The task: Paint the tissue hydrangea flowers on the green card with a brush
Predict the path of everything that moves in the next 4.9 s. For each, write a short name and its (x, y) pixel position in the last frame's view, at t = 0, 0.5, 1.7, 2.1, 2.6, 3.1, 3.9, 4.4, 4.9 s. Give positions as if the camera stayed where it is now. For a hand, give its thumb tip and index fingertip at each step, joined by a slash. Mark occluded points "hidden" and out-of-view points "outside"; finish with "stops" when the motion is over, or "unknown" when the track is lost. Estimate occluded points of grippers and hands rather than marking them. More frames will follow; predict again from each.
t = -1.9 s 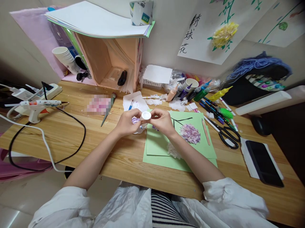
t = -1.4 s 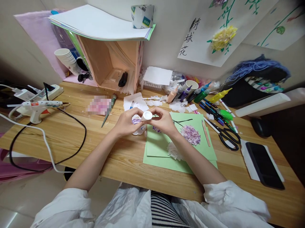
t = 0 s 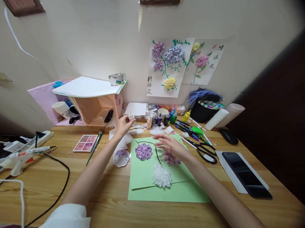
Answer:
thin blue paintbrush: hidden hidden (111, 144) (109, 146) (112, 144) (110, 147) (108, 145) (111, 146) (138, 156)
left hand: (135, 118)/(133, 117) (139, 119)/(136, 116) (111, 151)/(109, 150) (107, 154)/(106, 157) (110, 157)/(110, 159) (114, 154)/(112, 156) (106, 149)/(104, 147) (110, 150)/(110, 157) (137, 164)/(131, 168)
right hand: (158, 138)/(155, 137) (193, 150)/(193, 151) (135, 161)/(135, 166) (134, 159)/(132, 162) (132, 161)/(131, 166) (131, 165)/(125, 162) (124, 144)/(122, 143) (144, 130)/(138, 131) (188, 150)/(187, 151)

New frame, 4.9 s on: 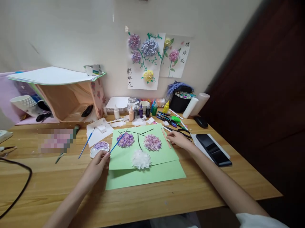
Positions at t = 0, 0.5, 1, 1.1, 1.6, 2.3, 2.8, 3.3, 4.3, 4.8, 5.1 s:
thin blue paintbrush: (116, 144) (128, 144) (123, 152) (124, 153) (131, 129) (127, 127) (127, 133) (134, 142) (127, 141) (121, 147) (121, 146)
green card with tissue hydrangeas: (141, 146) (142, 143) (136, 142) (136, 140) (146, 119) (173, 124) (171, 134) (173, 137) stops
white flower-shaped paint palette: (100, 149) (100, 149) (100, 149) (100, 149) (100, 149) (100, 149) (100, 149) (100, 149) (100, 149) (99, 156) (100, 156)
left hand: (113, 151)/(109, 158) (117, 150)/(115, 154) (108, 155)/(109, 156) (107, 155)/(108, 156) (120, 133)/(120, 135) (120, 131)/(120, 134) (120, 137)/(119, 141) (129, 149)/(127, 155) (100, 145)/(99, 149) (102, 147)/(101, 151) (103, 148)/(102, 151)
right hand: (167, 137)/(167, 138) (170, 135)/(170, 135) (158, 131)/(158, 130) (156, 129)/(156, 128) (176, 107)/(177, 110) (198, 108)/(197, 113) (189, 119)/(190, 119) (135, 146)/(128, 142) (124, 142)/(120, 146) (118, 149)/(114, 153) (117, 149)/(114, 153)

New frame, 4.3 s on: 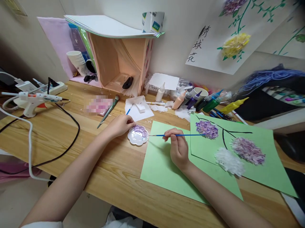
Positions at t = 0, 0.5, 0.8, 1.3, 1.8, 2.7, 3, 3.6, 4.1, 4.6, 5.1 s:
thin blue paintbrush: (177, 135) (169, 140) stops
left hand: (137, 124)/(134, 127) (139, 127)/(136, 130) (140, 128)/(137, 131) stops
right hand: (173, 135)/(165, 137) (164, 140)/(158, 143) stops

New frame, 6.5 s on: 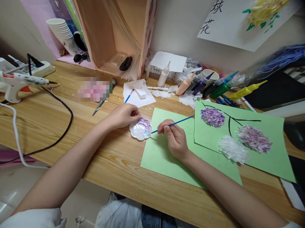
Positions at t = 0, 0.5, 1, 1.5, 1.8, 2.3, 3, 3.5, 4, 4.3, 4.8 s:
left hand: (142, 117)/(139, 119) (143, 117)/(139, 120) (142, 118)/(138, 119) (142, 117)/(140, 116) (145, 114)/(144, 115) stops

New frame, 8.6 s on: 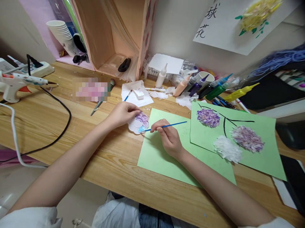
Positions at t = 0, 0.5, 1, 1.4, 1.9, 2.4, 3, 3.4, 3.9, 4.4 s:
thin blue paintbrush: (163, 127) (166, 124) (164, 127) (166, 124) (165, 124) (165, 125) (165, 125) (167, 119) (173, 122) (169, 127)
right hand: (160, 126)/(153, 132) (161, 124)/(155, 130) (158, 127)/(152, 133) (161, 125)/(154, 131) (161, 124)/(154, 131) (160, 124)/(154, 131) (161, 125)/(154, 131) (162, 119)/(157, 124) (166, 121)/(158, 126) (161, 127)/(154, 131)

